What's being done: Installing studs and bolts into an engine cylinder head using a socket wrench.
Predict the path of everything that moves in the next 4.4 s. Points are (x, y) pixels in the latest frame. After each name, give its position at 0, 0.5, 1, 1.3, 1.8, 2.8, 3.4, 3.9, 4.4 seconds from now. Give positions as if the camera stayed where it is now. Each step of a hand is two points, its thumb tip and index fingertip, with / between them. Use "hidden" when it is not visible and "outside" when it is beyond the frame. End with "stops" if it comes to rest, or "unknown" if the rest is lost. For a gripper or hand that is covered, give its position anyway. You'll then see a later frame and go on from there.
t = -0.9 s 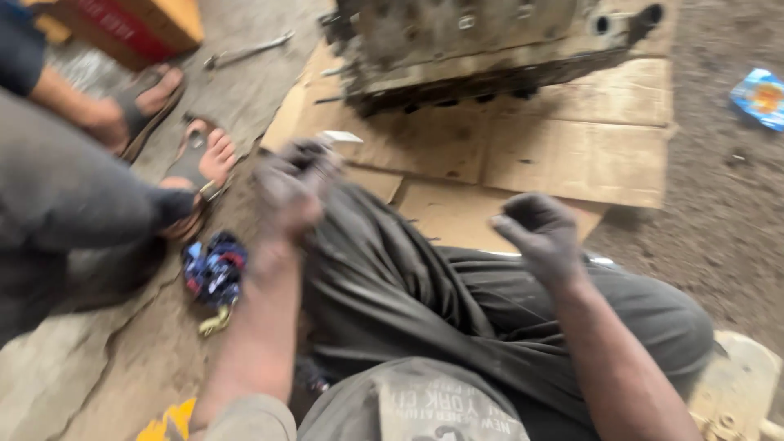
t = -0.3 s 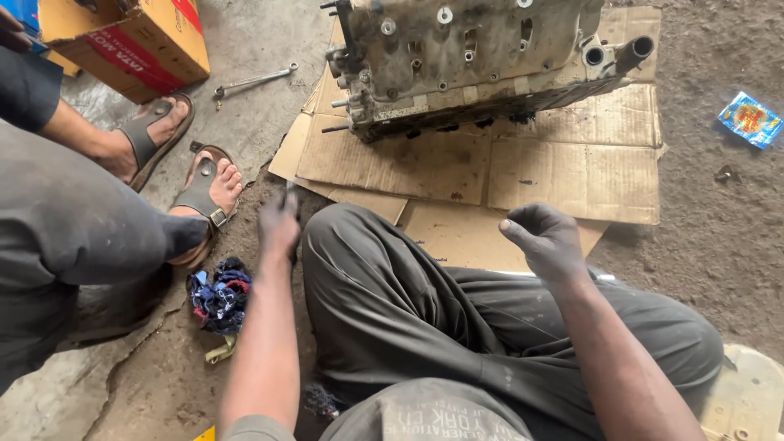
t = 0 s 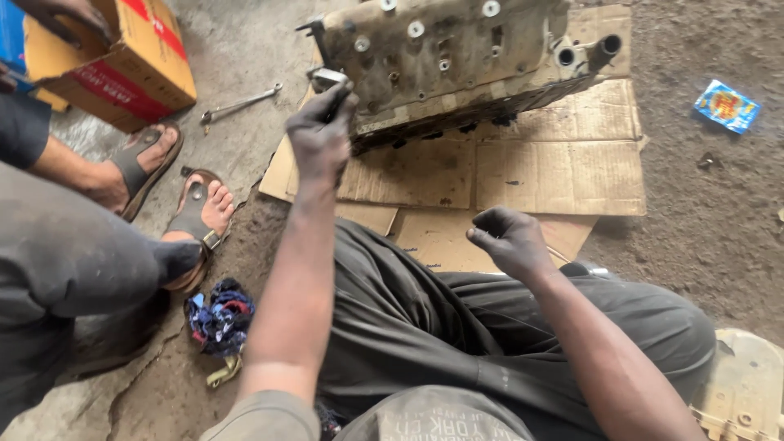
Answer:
small flat metal piece: (328, 77) (344, 90) (354, 91) (364, 96) (370, 95) (357, 89) (362, 95) (374, 94) (363, 86)
left hand: (352, 101)/(348, 86) (352, 85)/(352, 73) (349, 88)/(359, 74) (358, 90)/(375, 78) (381, 103)/(377, 85) (363, 101)/(364, 81) (367, 86)/(352, 91) (392, 97)/(384, 87) (374, 67)/(367, 92)
right hand: (470, 231)/(477, 223) (470, 232)/(478, 221) (470, 235)/(477, 224) (470, 237)/(477, 225) (469, 240)/(476, 227) (495, 213)/(503, 200) (540, 220)/(550, 210) (491, 244)/(495, 216) (486, 244)/(490, 215)

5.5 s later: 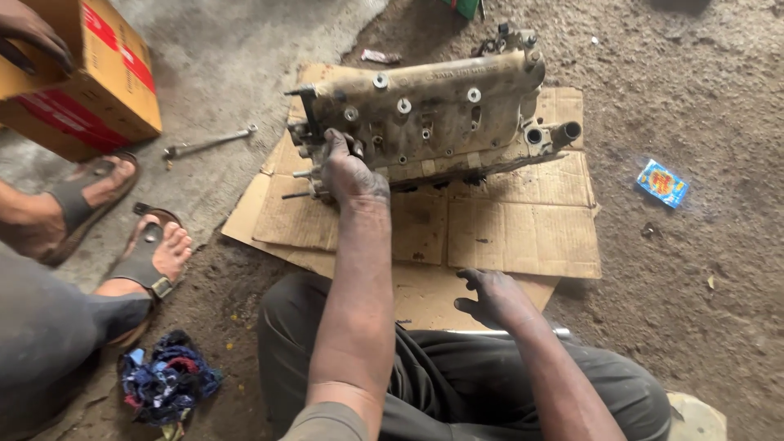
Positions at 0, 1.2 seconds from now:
left hand: (334, 129)/(345, 136) (366, 122)/(348, 118)

